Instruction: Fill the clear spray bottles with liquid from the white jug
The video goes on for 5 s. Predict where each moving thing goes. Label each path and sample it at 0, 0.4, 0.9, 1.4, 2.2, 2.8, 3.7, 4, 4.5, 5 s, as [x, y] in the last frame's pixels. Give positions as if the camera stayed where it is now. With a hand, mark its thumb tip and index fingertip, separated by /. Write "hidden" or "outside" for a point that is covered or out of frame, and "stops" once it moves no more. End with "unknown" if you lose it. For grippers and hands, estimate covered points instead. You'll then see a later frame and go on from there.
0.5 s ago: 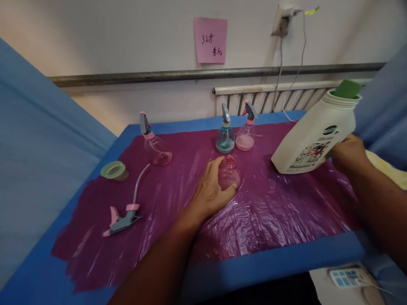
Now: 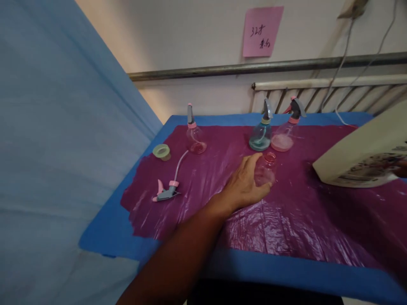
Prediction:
white jug with green spout: [387, 137] [403, 128] stops
grey and pink spray head: [167, 193] [167, 193] [159, 193] [260, 73] [276, 133] [272, 140] [270, 142] stops

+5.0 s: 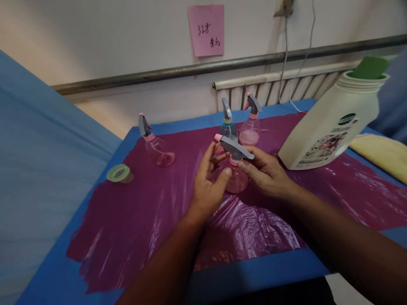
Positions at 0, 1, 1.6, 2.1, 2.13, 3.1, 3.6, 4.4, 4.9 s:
left hand: [230, 169]/[216, 144] [219, 156]/[217, 153] [220, 157]/[218, 150] [221, 155]/[223, 150] stops
right hand: [238, 166]/[231, 153] [234, 170]/[236, 153] [239, 165]/[235, 148] [235, 167]/[236, 147] [236, 167]/[237, 146] [251, 156]/[245, 140] [274, 147]/[250, 140] [275, 149]/[250, 141] [243, 166]/[239, 142]

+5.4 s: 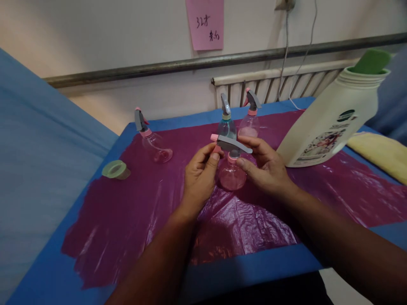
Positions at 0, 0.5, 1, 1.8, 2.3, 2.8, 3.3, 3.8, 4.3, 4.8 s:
clear pink spray bottle: [232, 174] [232, 173] [232, 173] [228, 167] [200, 143] [200, 139] stops
grey and pink spray head: [231, 143] [232, 145] [233, 145] [229, 139] [200, 109] [197, 109] stops
clear pink spray bottle: [156, 148] [156, 148] [156, 148] [156, 148] [156, 148] [156, 148] [156, 148] [157, 156] [181, 163] [232, 171]
grey and pink spray head: [141, 121] [141, 121] [141, 121] [141, 121] [141, 121] [141, 121] [141, 121] [145, 126] [170, 121] [234, 135]
left hand: [219, 153]/[217, 144] [243, 181]/[234, 155] [242, 182]/[236, 157] [241, 174]/[225, 155] [245, 183]/[235, 191] [245, 184]/[237, 191] [246, 186]/[239, 190] [249, 191]/[244, 191] [253, 198]/[244, 200] [223, 168]/[220, 159]
right hand: [235, 162]/[238, 139] [236, 163]/[235, 141] [235, 163]/[235, 148] [229, 158]/[229, 146] [199, 123]/[198, 108] [198, 122]/[197, 111] [176, 126]/[169, 106] [145, 142]/[145, 126] [171, 142]/[166, 125] [227, 158]/[227, 129]

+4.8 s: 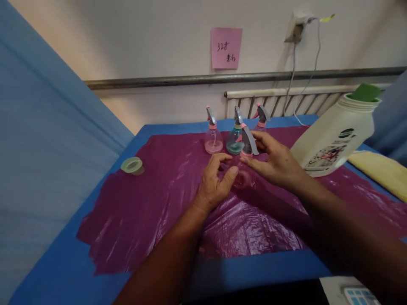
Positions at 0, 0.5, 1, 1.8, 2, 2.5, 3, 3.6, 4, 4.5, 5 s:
grey and pink spray head: [248, 141] [246, 151] [246, 155] [247, 154] [247, 153] [246, 153] [247, 153] [248, 153] [247, 153] [247, 152] [259, 145]
left hand: [235, 170]/[232, 161] [248, 183]/[238, 158] unknown
right hand: [240, 160]/[241, 136] [240, 169]/[244, 146] [239, 174]/[244, 151] [243, 172]/[246, 147] stops

